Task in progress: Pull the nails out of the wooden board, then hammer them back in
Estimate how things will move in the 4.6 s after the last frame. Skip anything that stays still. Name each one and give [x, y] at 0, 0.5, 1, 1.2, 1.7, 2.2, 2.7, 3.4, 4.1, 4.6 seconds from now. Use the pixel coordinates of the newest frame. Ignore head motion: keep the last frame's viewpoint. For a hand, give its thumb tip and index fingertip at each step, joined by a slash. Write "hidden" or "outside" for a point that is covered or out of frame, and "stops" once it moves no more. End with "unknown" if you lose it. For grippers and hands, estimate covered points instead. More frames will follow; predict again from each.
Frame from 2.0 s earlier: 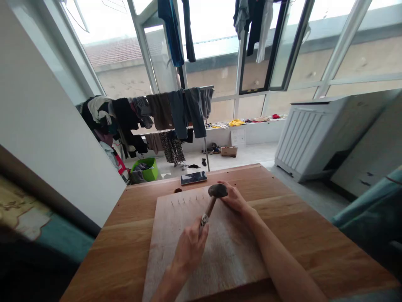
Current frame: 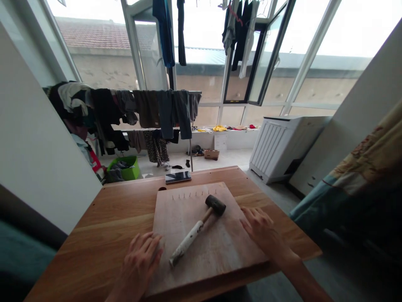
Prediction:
rubber mallet with white handle: [201, 224] [193, 231] [211, 220] stops
pale wooden board: [204, 233] [194, 238] [194, 238] [194, 238] [194, 238] [194, 238] [194, 238] [198, 233] [121, 249] [176, 236]
small metal nail: [190, 196] [190, 196] [190, 196] [190, 196] [190, 196] [180, 196] hidden hidden hidden hidden
small metal nail: [215, 191] [215, 191] [215, 191] [206, 192] hidden hidden hidden [169, 218] stops
left hand: [160, 249]/[164, 238] [149, 279]/[158, 255] unknown
right hand: [241, 220]/[237, 212] [201, 228]/[191, 226] [218, 211]/[203, 205] [209, 192]/[204, 192] [202, 193]/[197, 196] [192, 193]/[189, 197] [186, 196]/[184, 196] unknown

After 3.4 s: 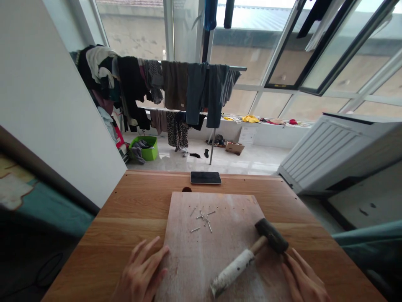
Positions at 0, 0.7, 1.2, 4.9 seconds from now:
pale wooden board: [221, 247] [139, 242] [197, 244] [225, 245]
left hand: [162, 271]/[168, 251] [87, 252]/[90, 237] [152, 273]/[153, 248] unknown

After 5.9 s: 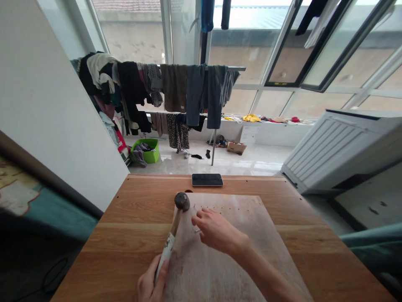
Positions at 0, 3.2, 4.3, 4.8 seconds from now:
right hand: [201, 229]/[196, 228] [213, 206]/[210, 205] [216, 212]/[212, 204] [219, 208]/[215, 207]

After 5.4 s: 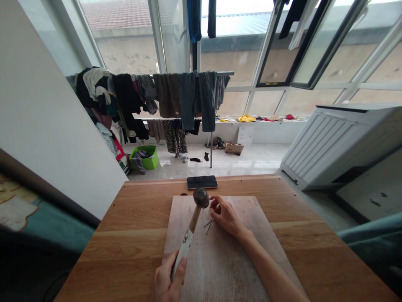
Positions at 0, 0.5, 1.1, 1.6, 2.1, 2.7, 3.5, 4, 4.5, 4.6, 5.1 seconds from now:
rubber mallet with white handle: [192, 228] [198, 227] [190, 231] [188, 231] [194, 227] [206, 226] [188, 228] [195, 230] [198, 227] [202, 225] [216, 228]
left hand: [185, 257]/[185, 257] [191, 253]/[190, 252] [183, 260]/[184, 262] [181, 258]/[182, 267] [188, 255]/[188, 257] [199, 252]/[196, 249] [182, 257]/[183, 255] [189, 258]/[188, 255] [193, 255]/[190, 252] [196, 253]/[192, 250] [210, 253]/[205, 251]
right hand: [213, 211]/[209, 202] [217, 211]/[214, 203] [231, 220]/[229, 223] [223, 209]/[221, 214] [219, 209]/[215, 202] [220, 210]/[216, 199] [226, 231]/[223, 231] [229, 209]/[226, 213] [228, 210]/[221, 201] [227, 209]/[222, 201] [229, 212]/[224, 203]

